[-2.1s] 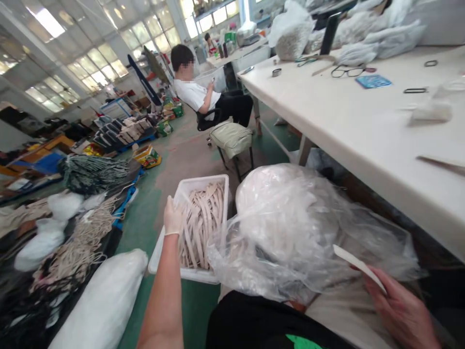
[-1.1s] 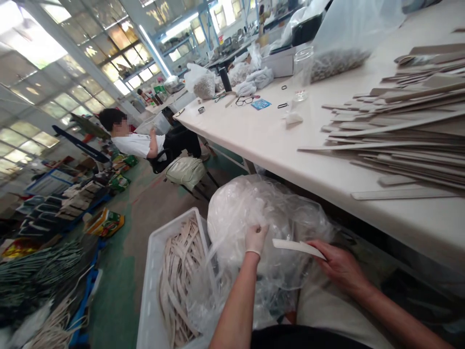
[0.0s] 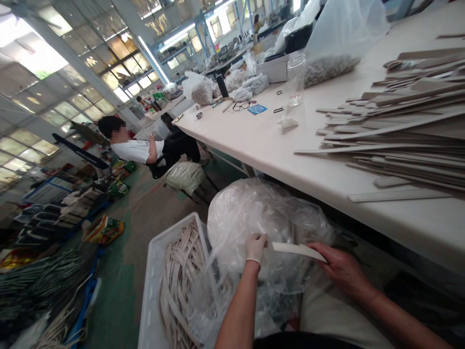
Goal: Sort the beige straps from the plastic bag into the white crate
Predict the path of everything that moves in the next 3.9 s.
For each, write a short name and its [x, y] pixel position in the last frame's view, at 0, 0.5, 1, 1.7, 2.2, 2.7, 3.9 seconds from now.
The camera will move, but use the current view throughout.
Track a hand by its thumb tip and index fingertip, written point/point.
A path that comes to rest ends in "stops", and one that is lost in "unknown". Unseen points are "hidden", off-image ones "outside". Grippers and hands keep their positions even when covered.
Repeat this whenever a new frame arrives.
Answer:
short stiff beige strip: [301, 250] [303, 244] [261, 274] [267, 230] [265, 216] [283, 228] [286, 290]
left hand: [264, 235]/[267, 244] [250, 280]/[252, 282] [259, 283]/[261, 276] [282, 279]/[289, 276] [282, 292]/[289, 292] [253, 269]/[259, 273] [262, 264]/[271, 263]
right hand: [313, 256]/[303, 251] [312, 251]/[306, 248] [270, 283]/[265, 275] [261, 246]/[264, 246] [256, 231]/[259, 231] [279, 245]/[277, 254] [281, 298]/[300, 331]

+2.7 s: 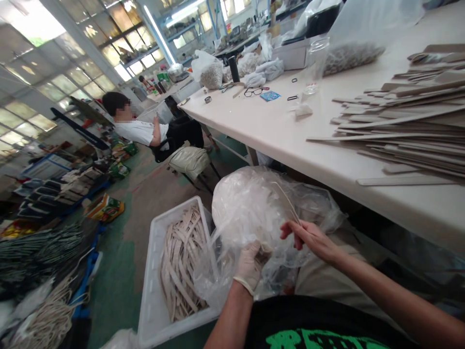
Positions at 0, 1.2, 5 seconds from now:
short stiff beige strip: [291, 207] [289, 260] hidden
long flexible beige strap: hidden [273, 245] [260, 251]
left hand: [259, 241]/[263, 246] [269, 237]/[276, 238] [238, 217]/[242, 225]
right hand: [286, 221]/[282, 231] [284, 266]/[298, 293] unknown

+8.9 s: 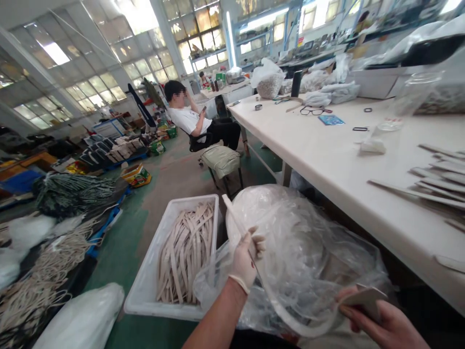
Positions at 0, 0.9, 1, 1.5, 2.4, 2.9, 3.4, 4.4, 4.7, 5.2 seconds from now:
short stiff beige strip: [365, 299] [347, 244] [349, 248] [350, 263] [370, 262] [341, 272] [328, 272] [315, 268] [299, 282] [303, 279]
long flexible beige strap: [280, 310] [328, 300] [330, 309] [309, 341] [315, 335] [311, 331] [317, 324] [291, 280] [289, 288] [296, 296]
left hand: [250, 233]/[255, 230] [312, 307]/[326, 316] [309, 298]/[319, 296] [305, 269]/[316, 284] [304, 281]/[313, 295] [309, 267]/[320, 268] [295, 258]/[304, 254] [268, 241]/[279, 240] [275, 246]/[284, 245] [284, 250]/[296, 251]
right hand: [335, 302]/[342, 316] [325, 241]/[325, 248] [324, 244]/[322, 250] [322, 259]/[314, 258] [336, 255]/[330, 253] [316, 267]/[312, 270] [303, 267]/[302, 271] [297, 264]/[288, 265] [282, 276]/[281, 290] [287, 274]/[289, 290]

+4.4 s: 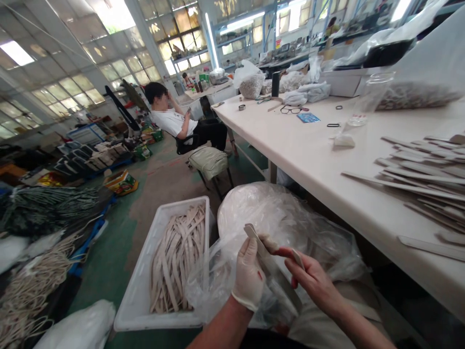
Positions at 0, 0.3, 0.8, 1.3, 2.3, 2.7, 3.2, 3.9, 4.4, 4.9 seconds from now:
short stiff beige strip: [298, 260] [285, 274] [288, 272] [282, 277] [285, 277] [300, 269] [305, 266] [301, 271] [312, 262] [319, 261]
long flexible beige strap: [276, 274] [275, 282] [282, 289] [281, 296] [281, 292] [277, 288] [283, 295] [284, 303] [289, 298] [292, 307]
left hand: [253, 239]/[264, 237] [259, 243]/[269, 240] [269, 246]/[280, 245] [261, 243]/[277, 251] [249, 238]/[266, 239] [259, 243]/[273, 245] [288, 261]/[296, 270] [297, 279]/[301, 284] [284, 263]/[306, 279] [296, 276]/[303, 284]
right hand: [282, 258]/[275, 259] [268, 271]/[269, 284] [273, 269]/[276, 283] [268, 276]/[273, 287] [272, 273]/[276, 288] [286, 263]/[277, 266] [288, 263]/[287, 257] [284, 268]/[282, 269] [293, 259]/[290, 261] [297, 260]/[293, 259]

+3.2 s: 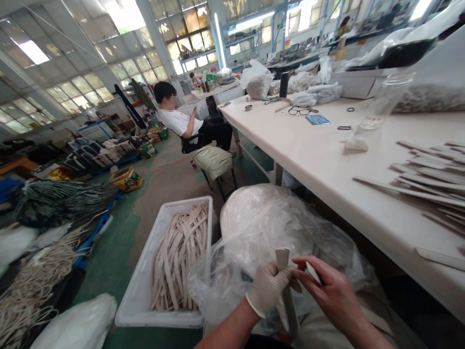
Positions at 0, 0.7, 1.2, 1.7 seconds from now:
short stiff beige strip: [313, 273] [308, 279] [320, 270] [329, 270]
long flexible beige strap: [288, 302] [290, 311] [295, 307] [299, 316]
left hand: [296, 268]/[303, 277] [305, 287]/[308, 292] [291, 269]/[313, 288] [303, 283]/[309, 293]
right hand: [295, 270]/[294, 263] [291, 275]/[288, 276] [300, 265]/[297, 268] [305, 267]/[300, 266]

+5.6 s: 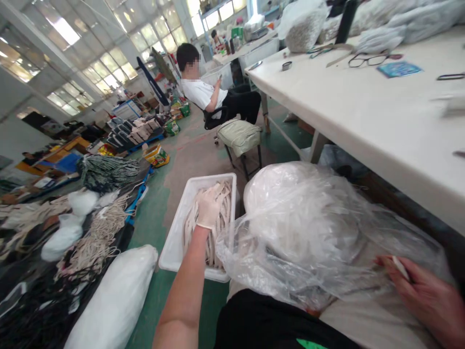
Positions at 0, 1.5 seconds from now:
left hand: [224, 196]/[222, 187] [311, 268]/[305, 279]

